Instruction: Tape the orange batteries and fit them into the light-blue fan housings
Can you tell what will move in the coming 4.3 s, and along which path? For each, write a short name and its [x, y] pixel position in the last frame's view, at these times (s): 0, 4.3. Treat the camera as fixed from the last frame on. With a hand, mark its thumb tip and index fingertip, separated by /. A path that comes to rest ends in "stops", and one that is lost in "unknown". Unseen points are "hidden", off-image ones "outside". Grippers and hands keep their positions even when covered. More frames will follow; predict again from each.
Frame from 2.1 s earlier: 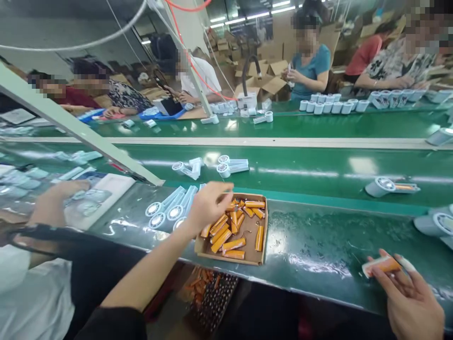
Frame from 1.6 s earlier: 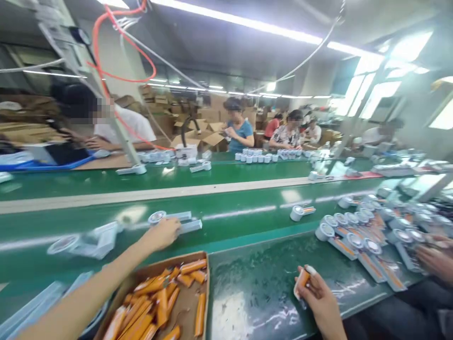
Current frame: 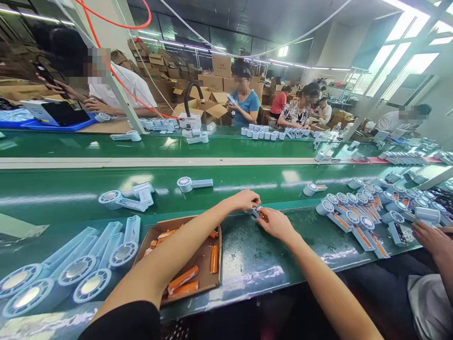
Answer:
left hand: [255, 208]/[257, 209] outside
right hand: [259, 221]/[257, 215] outside

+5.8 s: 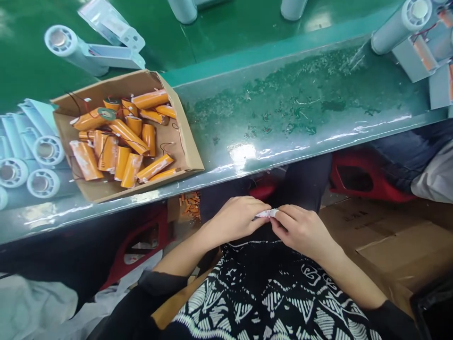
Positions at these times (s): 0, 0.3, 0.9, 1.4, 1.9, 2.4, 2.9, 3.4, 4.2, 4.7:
white tape roll: [260, 214] [266, 217] [268, 214] [267, 214] [265, 214] [254, 212] [252, 212] [251, 212] stops
right hand: [274, 217]/[274, 221] [280, 217]/[281, 226] [282, 217]/[282, 224] [281, 217]/[281, 223] [279, 216]/[281, 223] [281, 213]/[280, 216] [280, 212]/[281, 216] [282, 215]/[284, 220] [279, 215]/[279, 218] [278, 215]/[280, 220]

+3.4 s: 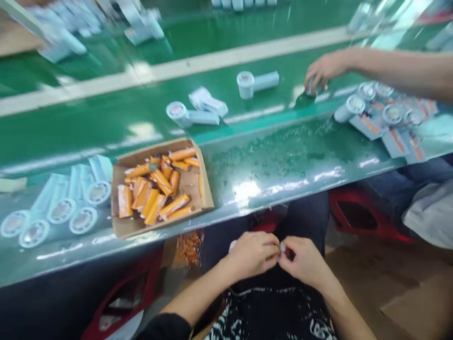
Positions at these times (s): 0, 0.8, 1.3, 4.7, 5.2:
white tape roll: [253, 249] [251, 249] [251, 248] hidden [219, 281]

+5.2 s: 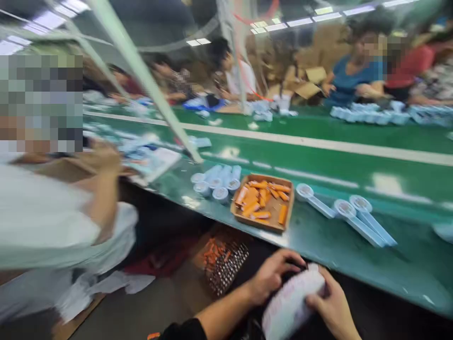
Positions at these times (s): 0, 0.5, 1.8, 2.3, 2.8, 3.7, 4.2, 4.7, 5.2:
white tape roll: [292, 304] [275, 332] [287, 307] [285, 304] [286, 303] [272, 292] stops
left hand: [313, 305]/[324, 285] [288, 308]/[297, 308] [285, 307]/[290, 315] [287, 306]/[287, 309] [291, 305]/[292, 306] [291, 301]/[289, 307] [284, 300]/[284, 307] [283, 305]/[283, 311] [282, 300]/[282, 305]

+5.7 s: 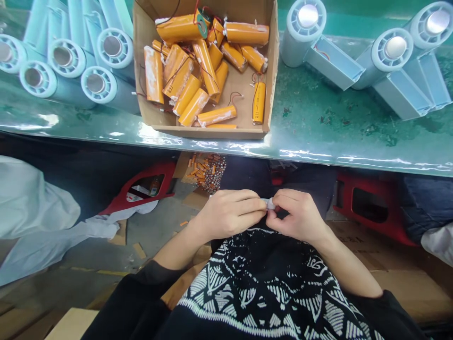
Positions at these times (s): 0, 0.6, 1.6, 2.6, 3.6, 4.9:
white tape roll: [242, 203] [240, 203] [238, 201] [235, 205] [211, 212] [292, 197]
left hand: [263, 209]/[261, 215] [267, 212]/[265, 215] [263, 213]/[266, 214] [253, 219]/[254, 219] [199, 214]/[188, 198] [276, 200]/[290, 190]
right hand: [272, 208]/[275, 217] [275, 209]/[277, 218] [270, 209]/[275, 216] [276, 192]/[278, 195] [327, 211]/[323, 210] [316, 207]/[316, 215]

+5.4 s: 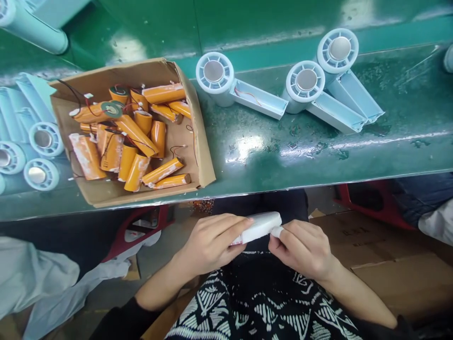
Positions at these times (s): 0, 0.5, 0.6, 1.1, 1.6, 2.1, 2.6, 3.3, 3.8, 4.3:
white tape roll: [253, 229] [251, 229] [252, 230] [254, 231] [251, 229] [252, 233] [253, 233] [252, 233] [223, 234] [185, 257]
left hand: [242, 235]/[252, 224] [241, 237]/[249, 226] [241, 239]/[249, 228] [246, 244]/[254, 230] [244, 243]/[251, 230] [246, 251]/[251, 238] [250, 257]/[253, 239] [247, 255]/[250, 240] [211, 243]/[213, 233] [184, 260]/[183, 251]
right hand: [275, 232]/[278, 245] [280, 228]/[280, 236] [277, 233]/[276, 239] [276, 238]/[275, 247] [286, 228]/[286, 234] [278, 240]/[277, 248] [281, 240]/[283, 249] [291, 226]/[294, 231] [318, 205]/[312, 205] [63, 228]/[80, 223]

